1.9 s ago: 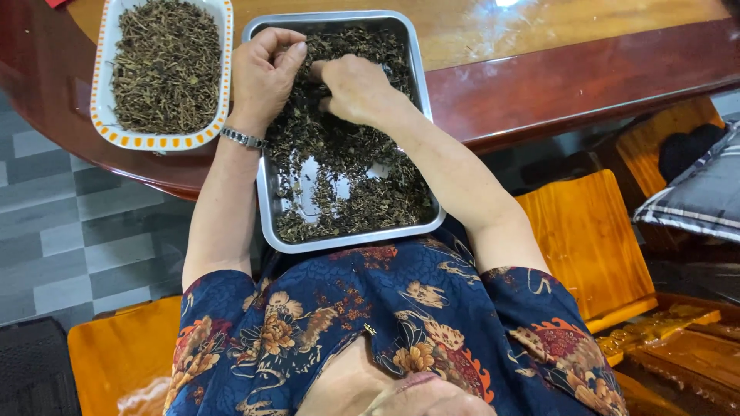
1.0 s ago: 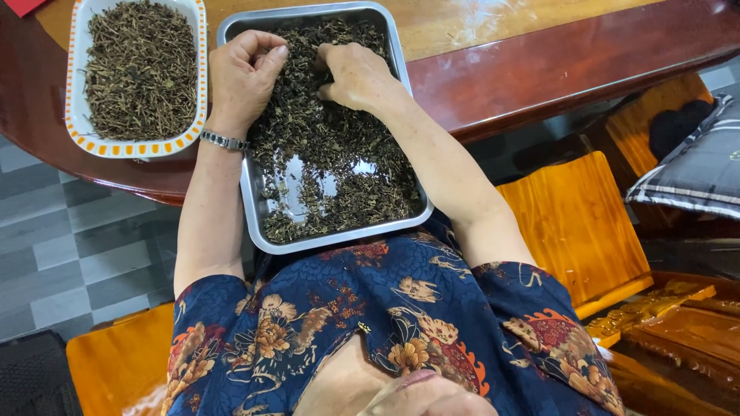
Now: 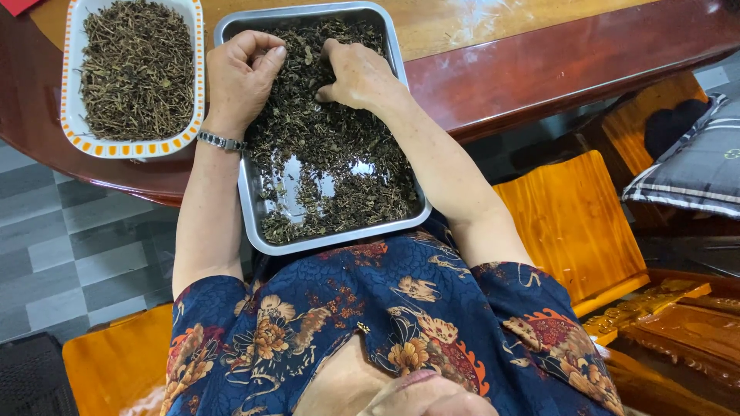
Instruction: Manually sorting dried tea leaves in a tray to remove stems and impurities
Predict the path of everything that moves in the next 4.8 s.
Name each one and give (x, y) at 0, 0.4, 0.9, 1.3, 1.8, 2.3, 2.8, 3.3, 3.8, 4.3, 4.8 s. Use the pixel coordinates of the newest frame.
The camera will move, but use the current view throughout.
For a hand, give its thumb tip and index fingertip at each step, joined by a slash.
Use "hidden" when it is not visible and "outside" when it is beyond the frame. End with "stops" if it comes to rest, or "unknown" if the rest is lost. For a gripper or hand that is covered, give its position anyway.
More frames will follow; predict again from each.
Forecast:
left hand: (283, 50)/(285, 48) (284, 50)/(286, 49) (283, 51)/(285, 49) (284, 48)/(286, 51) (285, 49)/(288, 50) (288, 52)/(289, 51) (296, 60)/(298, 62) (301, 65)/(300, 70) (305, 65)/(304, 69) (304, 68)/(299, 74) (302, 67)/(300, 75)
right hand: (316, 100)/(328, 60) (320, 96)/(324, 61) (331, 95)/(327, 81) (315, 41)/(334, 54) (327, 84)/(304, 83) (320, 86)/(313, 84) (315, 67)/(315, 64) (304, 69)/(310, 72) (304, 62)/(303, 65) (306, 62)/(308, 69) (301, 67)/(312, 71)

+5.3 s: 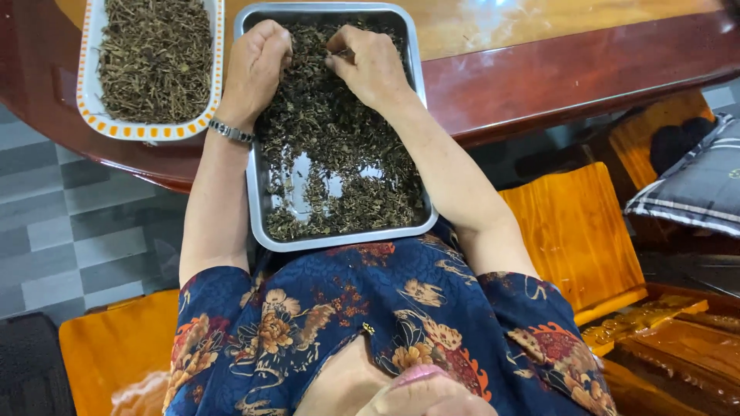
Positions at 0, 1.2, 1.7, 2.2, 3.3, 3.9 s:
left hand: (286, 35)/(283, 61) (285, 30)/(294, 41) (281, 24)/(293, 31) (282, 25)/(294, 33) (312, 48)/(307, 47) (287, 20)/(298, 34)
right hand: (326, 59)/(330, 49) (323, 64)/(326, 43) (284, 104)/(283, 110) (295, 77)/(293, 78) (312, 43)/(329, 60) outside/(331, 10)

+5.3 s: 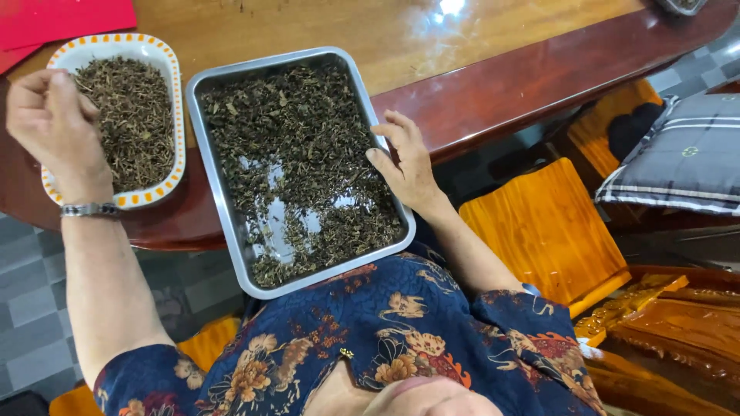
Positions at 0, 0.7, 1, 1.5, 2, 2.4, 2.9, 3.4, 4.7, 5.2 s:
rectangular steel tray of tea leaves: (301, 169) (301, 169) (301, 169) (301, 169) (301, 169) (301, 169) (301, 169) (301, 169) (307, 148) (306, 147)
left hand: (62, 75)/(65, 79) (126, 79)/(104, 89) (83, 74)/(83, 79) (40, 66)/(54, 56) (88, 85)/(56, 49) (141, 122)/(56, 61) (242, 128)/(240, 108) (298, 117)/(310, 87) (297, 123)/(296, 121) (297, 121)/(298, 121)
right hand: (372, 152)/(373, 131) (368, 159)/(369, 140) (369, 160)/(369, 141) (368, 160)/(366, 146) (370, 160)/(367, 146) (371, 161)/(369, 146) (378, 149)/(377, 130) (395, 134)/(396, 132) (401, 136)/(400, 139) (376, 94)/(381, 87)

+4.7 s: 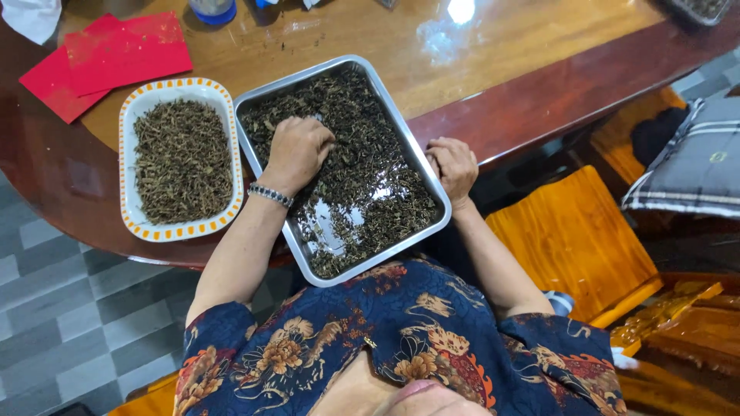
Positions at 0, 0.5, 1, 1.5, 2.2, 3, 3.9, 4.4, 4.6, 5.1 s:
left hand: (332, 145)/(330, 143) (332, 143)/(333, 143) (302, 123)/(317, 110) (302, 112)/(313, 99) (292, 113)/(296, 99) (302, 103)/(298, 105) (309, 112)/(299, 98) (309, 113)/(302, 100) (311, 111)/(305, 101) (314, 114)/(311, 106)
right hand: (430, 154)/(429, 157) (406, 116)/(410, 109) (389, 128)/(393, 111) (323, 92)/(331, 97) (316, 166)/(309, 127) (337, 86)/(340, 92) (380, 209)/(344, 130) (369, 182)/(349, 132) (416, 243)/(369, 180) (419, 236)/(371, 181)

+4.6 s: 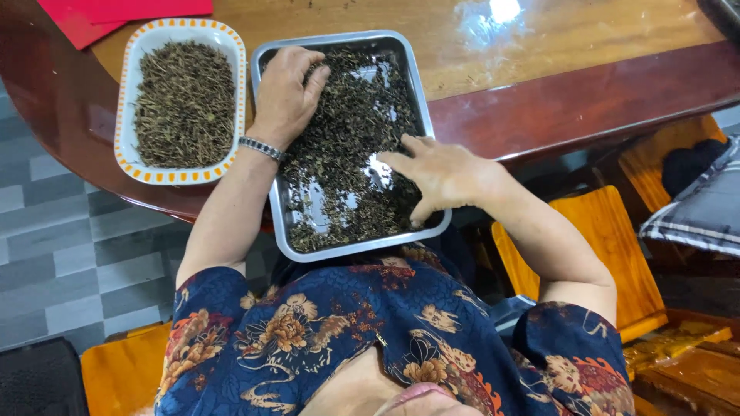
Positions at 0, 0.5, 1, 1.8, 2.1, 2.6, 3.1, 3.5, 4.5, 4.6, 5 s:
left hand: (327, 70)/(322, 58) (330, 74)/(327, 65) (333, 77)/(331, 69) (331, 78)/(331, 68) (325, 74)/(326, 61) (327, 75)/(328, 63) (317, 60)/(318, 49) (332, 80)/(329, 83) (339, 98)/(333, 99) stops
right hand: (415, 229)/(376, 153) (420, 223)/(379, 157) (382, 219)/(376, 174) (370, 185)/(362, 183) (354, 109)/(344, 91) (367, 230)/(352, 181) (326, 126)/(320, 102) (373, 105)/(371, 108) (382, 109)/(390, 109) (396, 119)/(396, 118) (389, 146)/(401, 138)

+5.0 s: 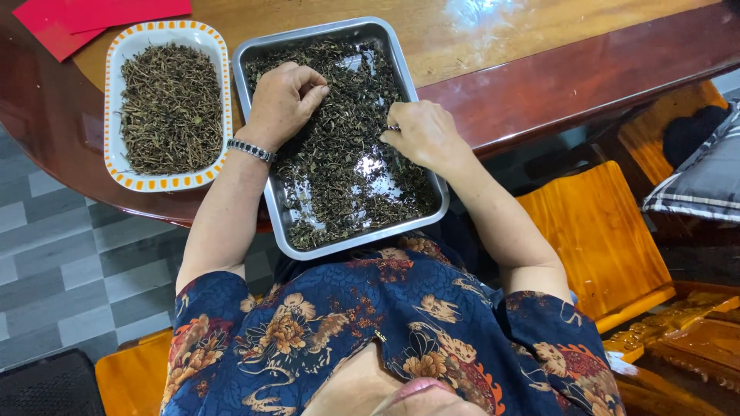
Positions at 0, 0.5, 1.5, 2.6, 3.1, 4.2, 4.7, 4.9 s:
right hand: (382, 135)/(393, 126) (391, 126)/(393, 134) (382, 125)/(389, 115) (397, 119)/(392, 131) (387, 104)/(393, 118) (374, 119)/(371, 125) (361, 130)/(359, 121) (364, 123)/(366, 125)

